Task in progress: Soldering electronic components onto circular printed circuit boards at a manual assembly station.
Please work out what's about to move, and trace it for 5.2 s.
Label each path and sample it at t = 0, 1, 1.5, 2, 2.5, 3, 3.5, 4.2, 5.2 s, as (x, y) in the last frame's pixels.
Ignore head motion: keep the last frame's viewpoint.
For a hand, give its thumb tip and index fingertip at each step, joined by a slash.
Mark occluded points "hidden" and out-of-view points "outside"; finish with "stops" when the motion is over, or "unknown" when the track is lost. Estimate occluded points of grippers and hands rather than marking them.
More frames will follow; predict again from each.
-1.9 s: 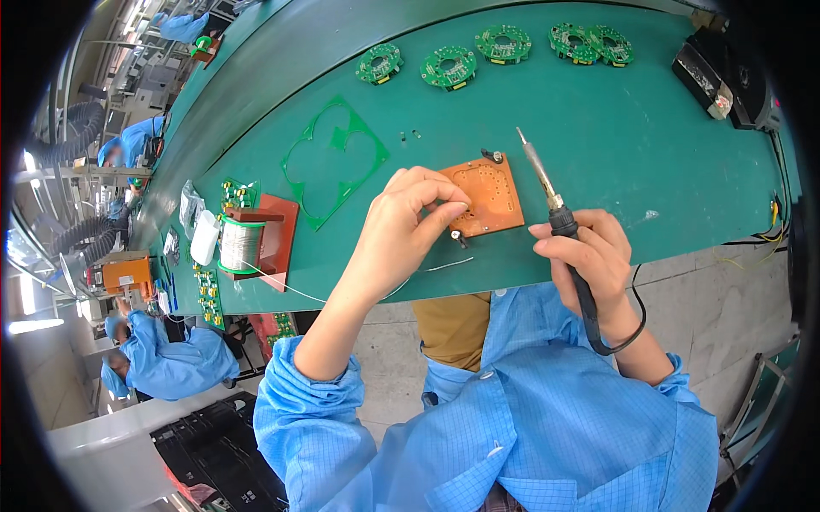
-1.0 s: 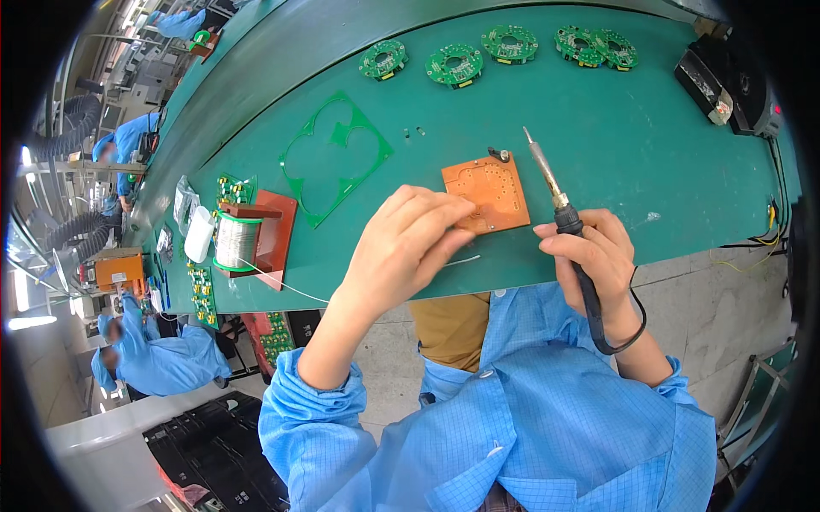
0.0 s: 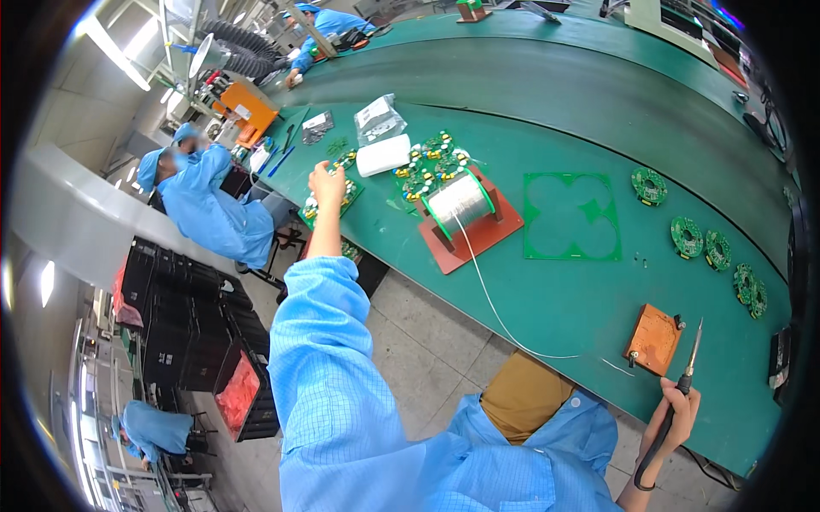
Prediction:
soldering iron: (683, 384) (718, 351) (714, 328) (698, 331) (694, 332) (691, 332) (682, 327) (684, 318) (758, 377)
round green circuit board: (341, 161) (596, 262) (670, 330) (653, 338) stops
left hand: (341, 169)/(326, 162) (548, 273)/(566, 251) (648, 344)/(667, 290) (631, 344)/(650, 308) (631, 341)/(648, 307) (631, 339)/(649, 307) (632, 337)/(651, 311) (628, 358)/(630, 347) (599, 370)/(610, 351)
right hand: (669, 394)/(668, 392) (689, 368)/(701, 360) (687, 336)/(705, 316) (665, 355)/(684, 332) (661, 357)/(678, 335) (660, 359)/(676, 336) (661, 355)/(670, 333) (664, 351)/(672, 327) (750, 370)/(762, 347)

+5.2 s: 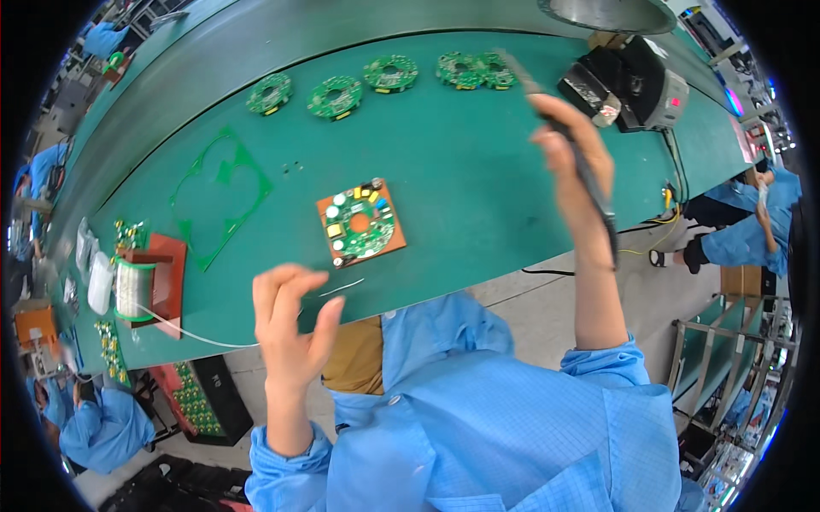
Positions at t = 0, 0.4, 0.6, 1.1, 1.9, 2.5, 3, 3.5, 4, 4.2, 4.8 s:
soldering iron: (564, 134) (639, 123) (613, 120) (445, 218) (434, 220) (432, 221) stops
solder wire: (237, 346) (242, 348) (238, 346) (247, 330) (254, 327) stops
left hand: (338, 300)/(324, 279) (312, 297)/(314, 295) (306, 279)/(307, 275) (332, 263)/(329, 266) stops
right hand: (542, 137)/(537, 103) (622, 134)/(630, 115) (611, 130)/(606, 109) (456, 214)/(442, 208) (446, 218)/(431, 213) (443, 220)/(430, 216) (437, 222)/(429, 219) stops

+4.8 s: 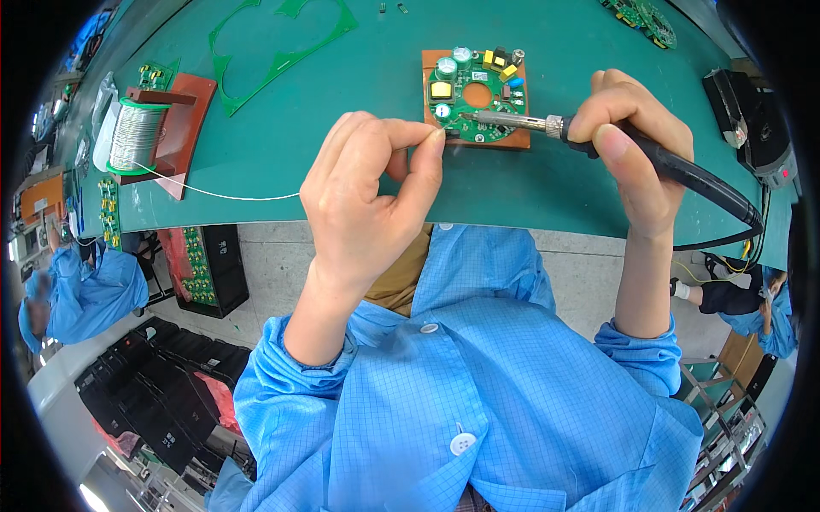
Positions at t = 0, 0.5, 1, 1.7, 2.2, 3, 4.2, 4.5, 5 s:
soldering iron: (580, 133) (581, 133) (591, 129) (605, 125) (750, 172) (590, 145) (610, 146) (607, 59) (538, 15)
solder wire: (286, 197) (287, 197) (275, 203) (258, 219) (251, 220) (264, 223) (265, 225) (257, 219) (257, 219)

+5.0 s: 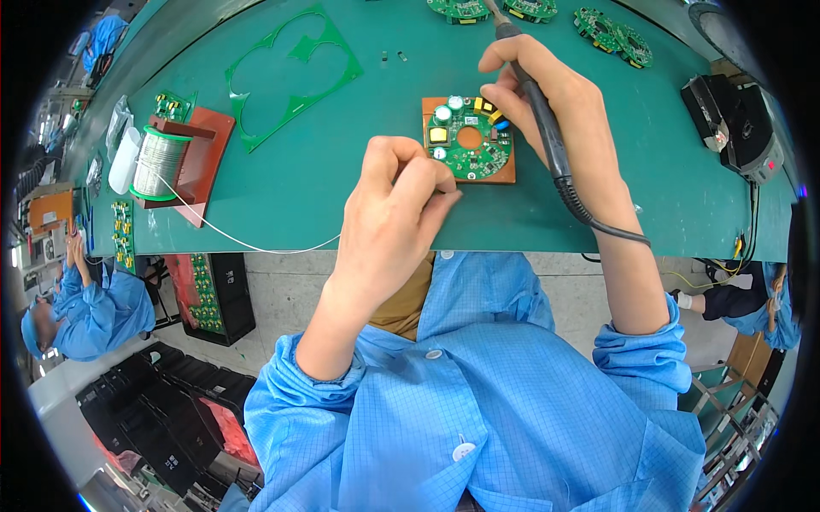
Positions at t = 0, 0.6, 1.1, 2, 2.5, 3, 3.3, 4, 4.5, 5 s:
soldering iron: (519, 58) (540, 80) (607, 92) (606, 103) (597, 106) (592, 109) (600, 110) (606, 116) (591, 114) (589, 115)
round green circuit board: (469, 137) (468, 136) (481, 138) (484, 150) (475, 158) (461, 144) (464, 144) (391, 33) (410, 7) (410, 7)
tiny black electronic component: (384, 55) (384, 55) (384, 55) (384, 55) (384, 55) (384, 55) (384, 55) (384, 58) (385, 59) (401, 59)
left hand: (444, 191)/(439, 178) (453, 189)/(423, 134) (448, 201)/(410, 122) (445, 206)/(412, 127) (423, 191)/(405, 133) (417, 192)/(425, 183) (429, 195)/(429, 188) (371, 55)/(366, 43) (369, 61)/(369, 52) (394, 64)/(386, 61)
right hand: (491, 95)/(496, 65) (501, 138)/(513, 100) (516, 156)/(564, 112) (520, 172)/(566, 125) (513, 177)/(557, 132) (515, 180)/(560, 142) (523, 179)/(568, 144) (553, 155)/(577, 128) (547, 154)/(562, 132) (546, 153)/(558, 131)

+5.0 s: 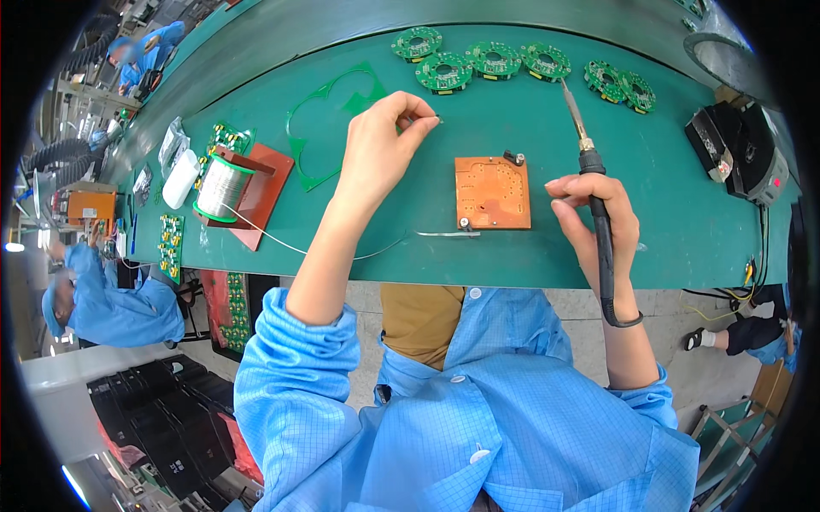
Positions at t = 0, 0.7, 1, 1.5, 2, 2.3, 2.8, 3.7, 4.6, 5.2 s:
soldering iron: (592, 166) (590, 166) (590, 166) (590, 165) (590, 165) (592, 166) (594, 164) (587, 160) (603, 37) (623, 56)
rectangular green circuit board panel: (229, 140) (229, 140) (229, 140) (229, 140) (229, 140) (229, 140) (229, 140) (222, 150) (448, 33) (520, 47)
left hand: (432, 125)/(426, 121) (463, 207)/(478, 201) (464, 205)/(470, 198) (487, 229)/(492, 219) (479, 217)/(487, 209) (460, 205)/(476, 189) (221, 190)/(218, 184) (204, 148)/(197, 159) (388, 44)/(388, 6) (501, 74)/(488, 32)

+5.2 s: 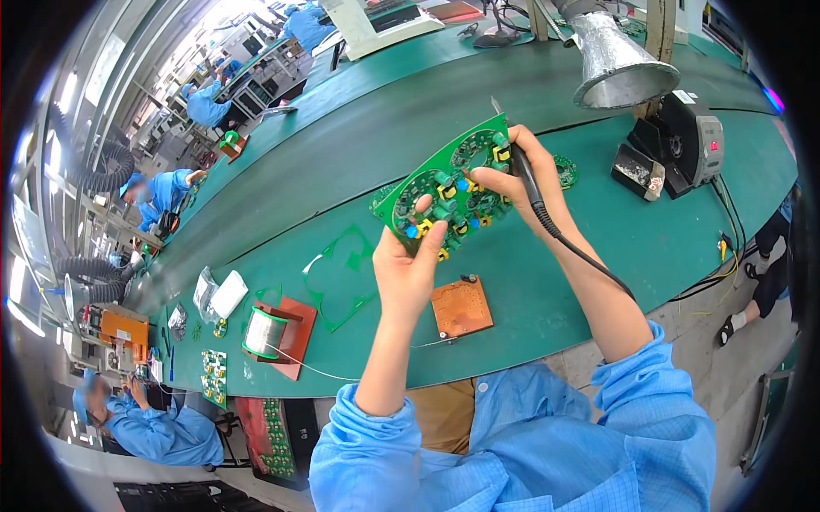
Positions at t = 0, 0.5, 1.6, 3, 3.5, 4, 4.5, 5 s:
soldering iron: (520, 164) (533, 161) (595, 198) (570, 257) (627, 173) (622, 185) (588, 183) (644, 179)
rectangular green circuit board panel: (451, 192) (492, 192) (546, 261) (529, 241) (563, 218) (549, 228) (545, 224) (533, 204)
round green circuit board: hidden hidden hidden hidden (540, 220) (511, 210) (507, 232) (507, 232)
left hand: (438, 225)/(423, 196) (506, 238)/(485, 208) (538, 271)/(530, 249) (543, 253)/(531, 243) (543, 250)/(528, 237) (529, 231)/(526, 232) (539, 251)/(525, 235) (517, 247)/(514, 231)
right hand: (468, 172)/(486, 149) (489, 163)/(511, 146) (563, 198)/(567, 176) (546, 287)/(542, 279) (594, 176)/(595, 154) (592, 188)/(597, 156) (559, 230)/(569, 215) (617, 200)/(631, 191)

